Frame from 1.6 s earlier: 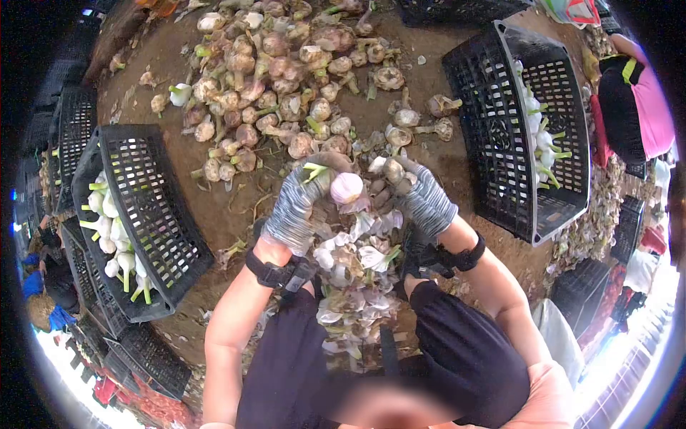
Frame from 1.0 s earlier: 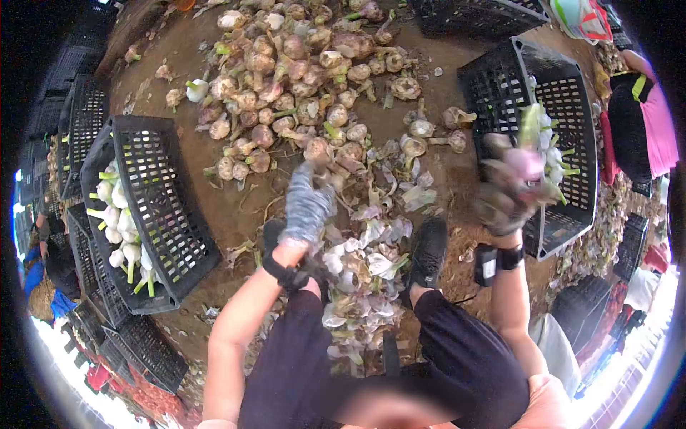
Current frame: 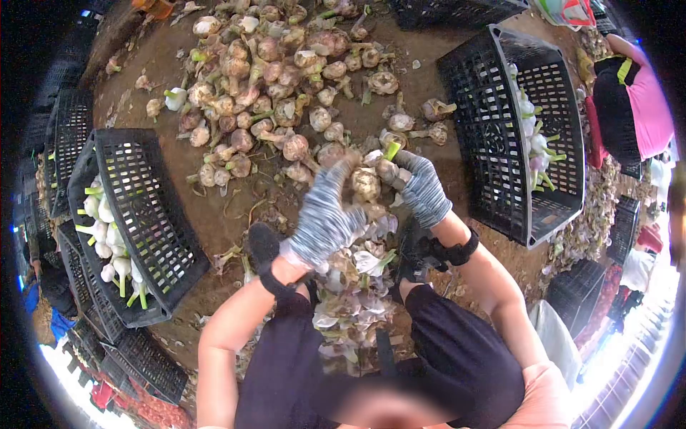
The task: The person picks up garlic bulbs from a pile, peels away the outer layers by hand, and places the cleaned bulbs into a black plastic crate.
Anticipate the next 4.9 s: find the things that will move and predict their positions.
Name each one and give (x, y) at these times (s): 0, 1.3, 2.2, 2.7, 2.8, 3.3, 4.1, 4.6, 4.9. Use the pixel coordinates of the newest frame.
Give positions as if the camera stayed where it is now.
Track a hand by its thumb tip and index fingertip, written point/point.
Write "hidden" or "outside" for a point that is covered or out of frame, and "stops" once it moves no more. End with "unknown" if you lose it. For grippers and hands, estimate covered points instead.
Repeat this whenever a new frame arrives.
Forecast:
garlic bulb with short green stem: (366, 182) (359, 199) (364, 211) (368, 211) (367, 211) (369, 210) (369, 213) (351, 194) (357, 185)
left hand: (376, 205)/(354, 155) (368, 196)/(359, 181) (353, 201)/(367, 173) (357, 205)/(369, 182) (360, 207)/(369, 182) (360, 205)/(370, 182) (352, 208)/(363, 195) (329, 185)/(331, 164) (342, 189)/(348, 175)
right hand: (376, 168)/(373, 163) (388, 192)/(378, 182) (375, 195)/(375, 185) (385, 193)/(389, 176) (391, 184)/(392, 178) (381, 207)/(385, 199) (387, 202)/(382, 204) (384, 247)/(378, 227) (363, 210)/(362, 200)

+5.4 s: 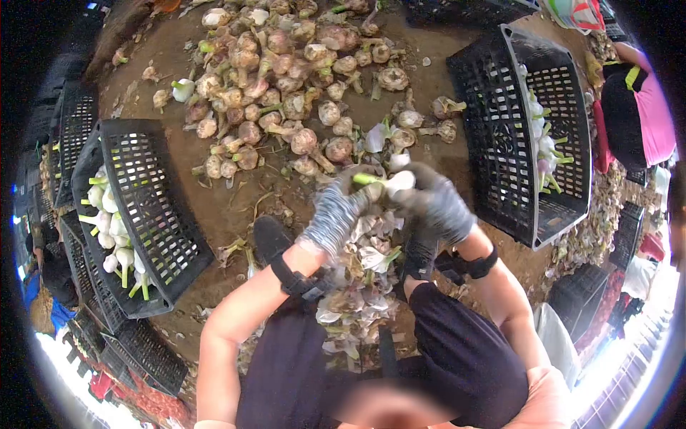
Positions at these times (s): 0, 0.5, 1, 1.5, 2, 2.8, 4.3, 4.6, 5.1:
large garlic bulb with thick stem: (303, 140) (309, 141) (337, 170) (344, 172) (358, 181) (350, 168) (368, 203) (364, 205) (326, 176)
left hand: (379, 188)/(376, 171) (303, 157)/(315, 127) (338, 178)/(334, 147) (348, 188)/(332, 155) (365, 203)/(346, 157) (320, 151)/(345, 163) (368, 195)/(378, 175) (361, 200)/(373, 182) (298, 168)/(309, 160)
right hand: (396, 195)/(394, 170) (423, 189)/(413, 187) (358, 186)/(357, 171) (364, 174)/(359, 168) (379, 169)/(379, 160) (382, 191)/(378, 176) (379, 187)/(379, 176) (380, 194)/(379, 176) (403, 230)/(395, 224)

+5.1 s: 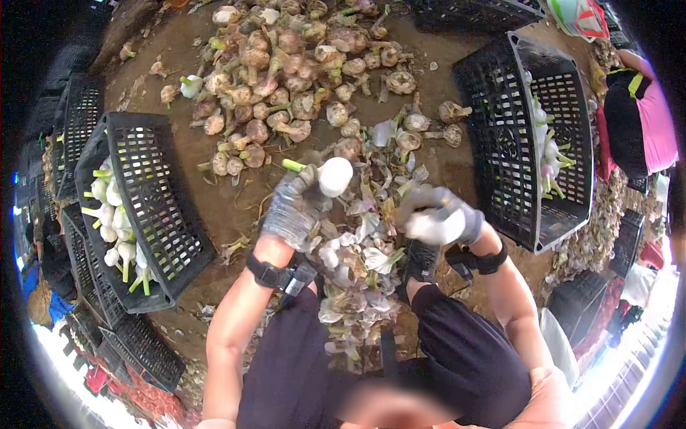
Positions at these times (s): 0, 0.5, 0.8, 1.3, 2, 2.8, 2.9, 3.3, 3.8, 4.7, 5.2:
large garlic bulb with thick stem: (336, 175) (120, 251) hidden hidden hidden hidden hidden hidden hidden hidden hidden
garlic bulb with long stem: (310, 159) (310, 159) (312, 164) (357, 189) (348, 197) (370, 215) (366, 208) (338, 175) (514, 169) hidden hidden
pink-streaked garlic bulb: (347, 149) (347, 149) (347, 149) (347, 149) (347, 149) (347, 149) (347, 149) (347, 149) (347, 149) (363, 185) (368, 193)
left hand: (307, 167)/(318, 159) (237, 187)/(207, 169) (323, 176)/(303, 154) (366, 204)/(359, 175) (338, 177)/(361, 207) (364, 208)/(367, 197) (355, 201)/(362, 190) (315, 171)/(325, 166) (360, 178)/(361, 149) (380, 208)/(363, 165) (355, 189)/(375, 187)
right hand: (410, 231)/(402, 225) (381, 231)/(376, 218) (372, 206)/(371, 200) (370, 184)/(373, 177) (379, 211)/(375, 199) (393, 194)/(387, 184) (391, 194)/(384, 188) (434, 250)/(413, 231) (503, 187)/(469, 156) (384, 180)/(381, 172) (393, 189)/(387, 178)

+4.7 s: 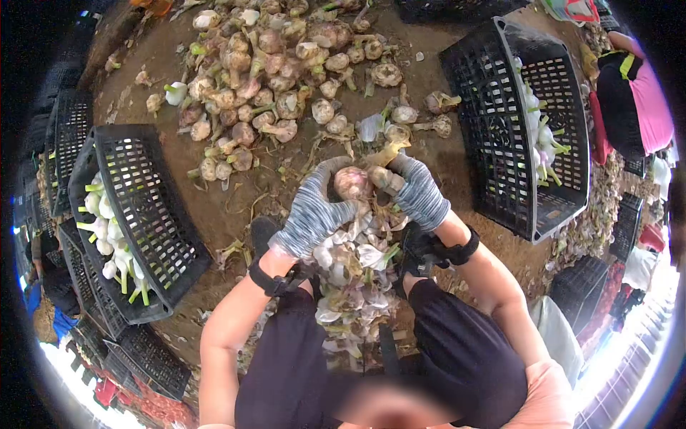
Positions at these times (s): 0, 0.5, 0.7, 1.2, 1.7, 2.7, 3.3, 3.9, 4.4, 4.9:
pink-streaked garlic bulb: (350, 182) (356, 191) (360, 186) (346, 192) (347, 180) (358, 191) (333, 178) (362, 168) (341, 175) (258, 189)
left hand: (367, 206)/(349, 162) (339, 188)/(362, 184) (338, 184)/(365, 181) (326, 166)/(357, 177) (357, 195)/(346, 157) (351, 195)/(357, 176) (307, 155)/(329, 158) (333, 154)/(350, 155) (321, 167)/(326, 171) (235, 188)/(236, 182)
right hand: (370, 176)/(367, 168) (380, 185)/(374, 174) (377, 185)/(371, 177) (372, 197)/(369, 186) (370, 196)/(369, 190) (402, 166)/(385, 164) (428, 257)/(417, 252) (410, 176)/(398, 165) (394, 177)/(403, 158) (378, 188)/(379, 176)

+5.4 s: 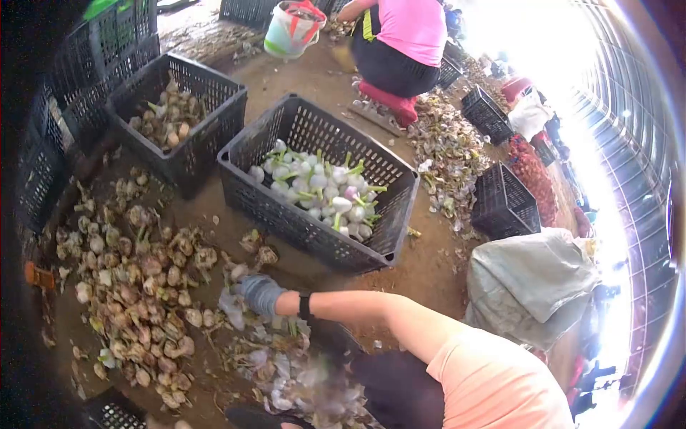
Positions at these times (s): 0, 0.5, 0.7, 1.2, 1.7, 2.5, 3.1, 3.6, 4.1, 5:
pale garlic bulb with green stem: (239, 275) (234, 358) (239, 359) (237, 363) (230, 361) (252, 372) (250, 366) (253, 374) (237, 354) (239, 362)
left hand: (182, 423)/(156, 409) (246, 364)/(218, 348) (256, 366)/(228, 349) (245, 374)/(233, 353) (204, 358)/(230, 345) (227, 356)/(246, 351) (253, 362)/(236, 350) (271, 371)/(243, 350) (226, 363)/(223, 350) (229, 366)/(221, 354)
right hand: (241, 300)/(236, 293) (235, 346)/(231, 340) (233, 346)/(228, 333) (241, 347)/(235, 337) (243, 348)/(239, 346) (253, 353)/(246, 352) (245, 338)/(239, 336) (265, 340)/(260, 339) (247, 326)/(242, 328) (234, 355)/(239, 343)

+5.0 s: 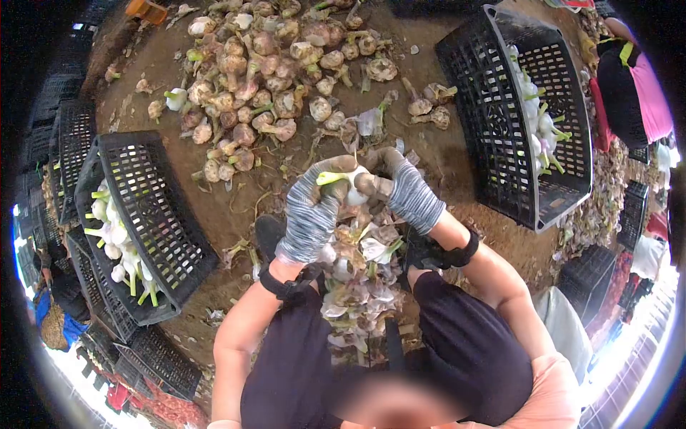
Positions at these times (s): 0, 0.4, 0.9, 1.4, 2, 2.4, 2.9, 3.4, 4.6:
pale garlic bulb with green stem: (358, 187) (357, 179) (348, 196) (297, 202) hidden hidden hidden hidden hidden
brown-skinned garlic bulb: (434, 93) (434, 93) (434, 93) (434, 93) (434, 93) (382, 123) (378, 128) (392, 166) (353, 148)
left hand: (344, 182)/(348, 164) (344, 182)/(351, 169) (332, 192)/(324, 177) (312, 214)/(301, 183) (271, 193)/(253, 158) (382, 168)/(360, 102) (415, 163)/(383, 99) (459, 192)/(440, 134) (346, 143)/(363, 137)
right hand: (360, 176)/(368, 168) (371, 182)/(375, 166) (362, 183)/(360, 180) (359, 196)/(350, 184) (440, 99)/(447, 97) (400, 113)/(393, 102) (384, 118)/(376, 111) (406, 155)/(394, 149) (377, 153)/(368, 148)

